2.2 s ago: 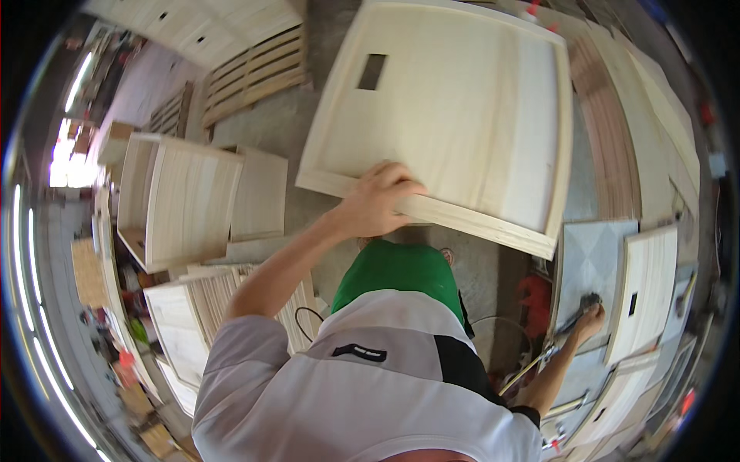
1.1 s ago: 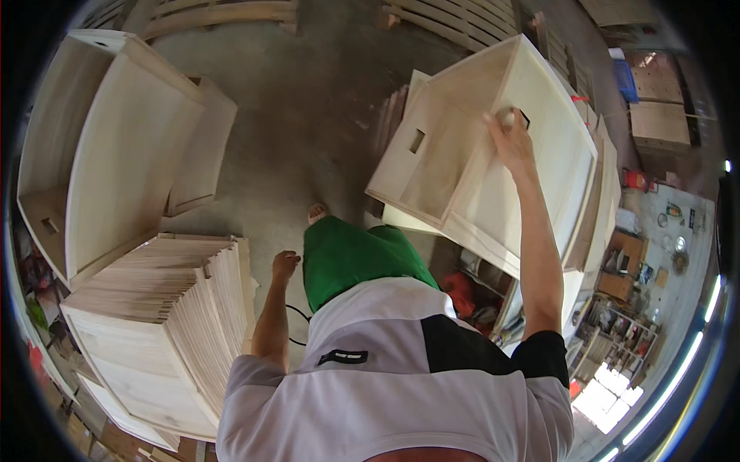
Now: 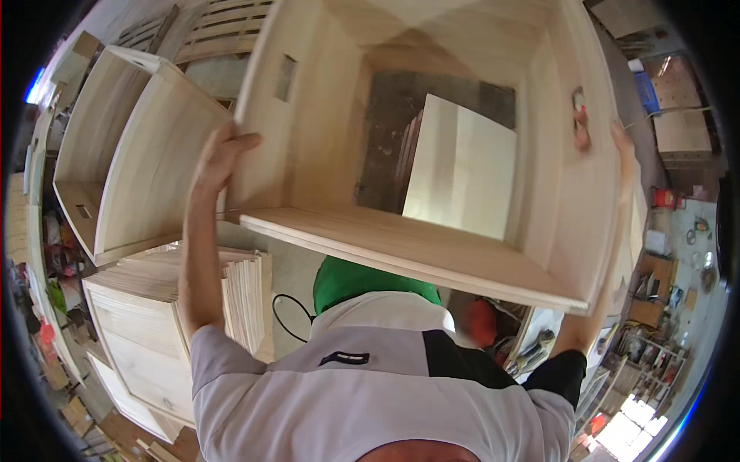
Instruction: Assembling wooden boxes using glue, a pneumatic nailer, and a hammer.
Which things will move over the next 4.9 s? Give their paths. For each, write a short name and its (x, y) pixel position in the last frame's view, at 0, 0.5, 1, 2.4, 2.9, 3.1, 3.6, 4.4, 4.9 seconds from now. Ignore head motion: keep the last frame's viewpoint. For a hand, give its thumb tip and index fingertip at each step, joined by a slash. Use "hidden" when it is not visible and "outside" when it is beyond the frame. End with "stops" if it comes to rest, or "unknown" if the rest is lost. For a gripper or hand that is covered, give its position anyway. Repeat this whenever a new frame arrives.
open wooden box with handle slots: (428, 139) (334, 69) (327, 80) (315, 97) stops
left hand: (256, 137)/(258, 134) (209, 95)/(206, 92) (250, 93)/(247, 92) (250, 82)/(239, 70) (263, 42)/(260, 30) (258, 40)/(260, 29) (259, 38)/(265, 28) (257, 63)/(253, 52) (291, 177)/(294, 177)
right hand: (615, 128)/(590, 114) (444, 43)/(441, 37) (402, 84)/(402, 81) (389, 142)/(378, 154) (385, 152)/(372, 155) (384, 149)/(372, 150) (382, 145)/(370, 147) (384, 150)/(369, 160) (368, 186)/(366, 196)

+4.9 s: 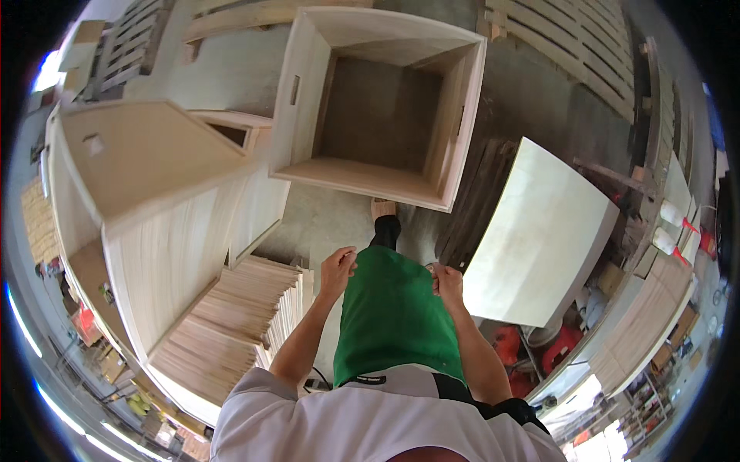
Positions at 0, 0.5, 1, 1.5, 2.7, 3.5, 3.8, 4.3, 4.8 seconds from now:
open wooden box with handle slots: (145, 214) (145, 214) (145, 214) (145, 214) (121, 225) (128, 224) (123, 222) (116, 229) (111, 237)
left hand: (349, 254)/(352, 250) (360, 356)/(361, 350) (359, 364)/(358, 355) (339, 383)/(336, 375) (137, 359)/(140, 342) (146, 368)/(150, 348) (144, 367)/(149, 347) (143, 366)/(147, 346) (140, 363)/(143, 344)
right hand: (438, 266)/(434, 277) (485, 326)/(484, 330) (456, 326)/(456, 323) (437, 345)/(438, 340) (99, 161)/(102, 129) (67, 92)/(77, 79) (72, 95)/(82, 85) stops

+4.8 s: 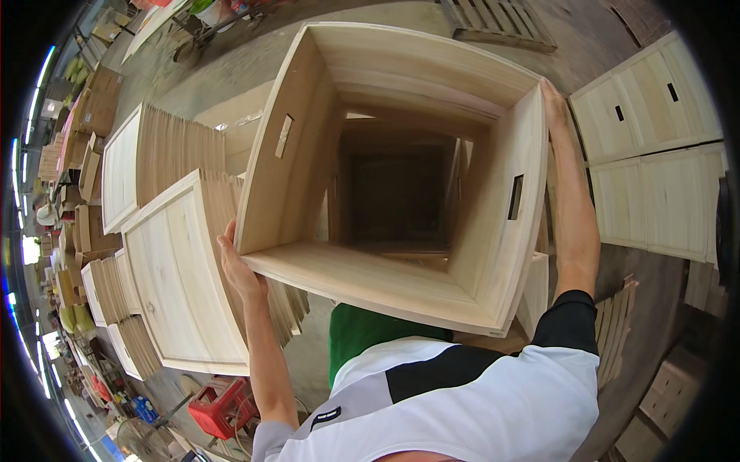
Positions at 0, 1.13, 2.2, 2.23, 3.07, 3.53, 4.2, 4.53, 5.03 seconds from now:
open wooden box with handle slots: (395, 179) (398, 187) (345, 319) stops
left hand: (217, 240)/(236, 221) (210, 243)/(227, 224) (301, 435)/(297, 429) (308, 436)/(304, 431) (329, 441)/(331, 439) (364, 440)/(365, 438) (341, 456)/(346, 452) (324, 455)/(330, 449) (316, 446)/(321, 440)
right hand: (543, 78)/(541, 78) (548, 81)/(538, 79) (357, 334)/(363, 335) (351, 339)/(357, 339) (265, 360)/(269, 358) outside/(278, 461) outside outside outside

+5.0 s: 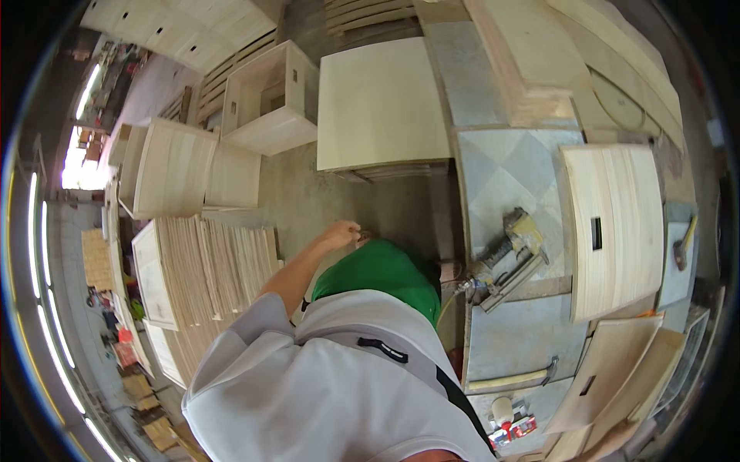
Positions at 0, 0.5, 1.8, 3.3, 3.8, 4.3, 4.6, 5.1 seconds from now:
framed wooden panel with handle slot: (636, 387) (703, 215) (364, 61) (332, 56) (377, 31) (426, 19) (459, 0) (514, 44)
plain framed wooden panel: (153, 275) (153, 275) (146, 278) (114, 307) (124, 247) (229, 114) (278, 71) (305, 30)
left hand: (356, 237)/(357, 231) (271, 212)/(268, 204) (173, 277)/(168, 281) (73, 304)/(72, 306) (89, 206)/(91, 205) (237, 70)/(254, 78) (277, 28)/(293, 34) (323, 22)/(337, 32)

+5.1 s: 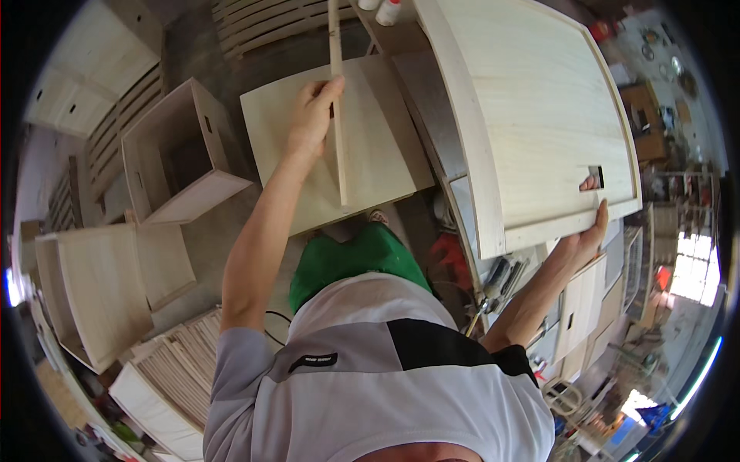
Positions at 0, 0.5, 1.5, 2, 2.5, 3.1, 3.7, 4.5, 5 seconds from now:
framed wooden panel with handle slot: (534, 121) (492, 92) (460, 91) (463, 109) (452, 108) (430, 91) (430, 86) (432, 73) (450, 88)
plain framed wooden panel: (338, 98) (363, 86) (374, 100) (375, 104) (377, 109) (398, 156) (379, 83) (367, 79) (386, 82)
left hand: (340, 79)/(341, 87) (367, 79)/(360, 84) (372, 83)/(375, 86) (378, 78)/(382, 85) (385, 82)/(380, 85) (407, 157)/(437, 151) (410, 155)/(437, 151) (414, 160)/(438, 159) (409, 154)/(435, 157)
right hand: (602, 202)/(594, 183) (562, 154)/(551, 139) (522, 134)/(513, 123) (523, 135)/(514, 124) (522, 136)/(510, 125) (434, 194)/(430, 185) (424, 175)/(421, 165) (429, 177)/(426, 173) (426, 185)/(425, 175)

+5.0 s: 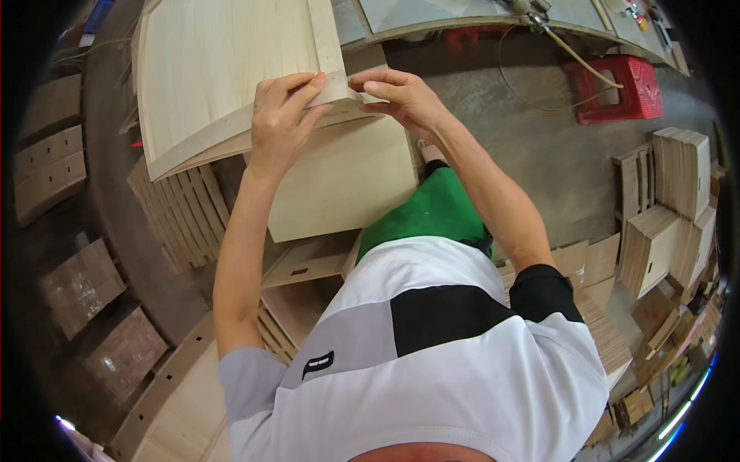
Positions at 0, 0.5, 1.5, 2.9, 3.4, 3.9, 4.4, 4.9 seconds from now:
framed wooden panel with handle slot: (231, 69) (245, 53) (242, 63) (258, 34) (249, 49) (244, 53) (244, 18) (224, 77)
plain framed wooden panel: (235, 148) (266, 134) (331, 111) hidden hidden hidden (359, 83) hidden
pneumatic nailer with air hose: (530, 8) hidden hidden hidden hidden hidden outside outside
left hand: (324, 106)/(325, 77) (315, 112)/(319, 80) (317, 109)/(320, 78) (307, 125)/(311, 90) (309, 117)/(316, 85) (310, 118)/(315, 88) (309, 125)/(314, 94) (320, 116)/(319, 85)
right hand: (367, 82)/(356, 80) (345, 92)/(336, 93) (351, 86)/(338, 87) (344, 96)/(331, 104) (344, 93)/(331, 99) (349, 98)/(335, 99) outside outside

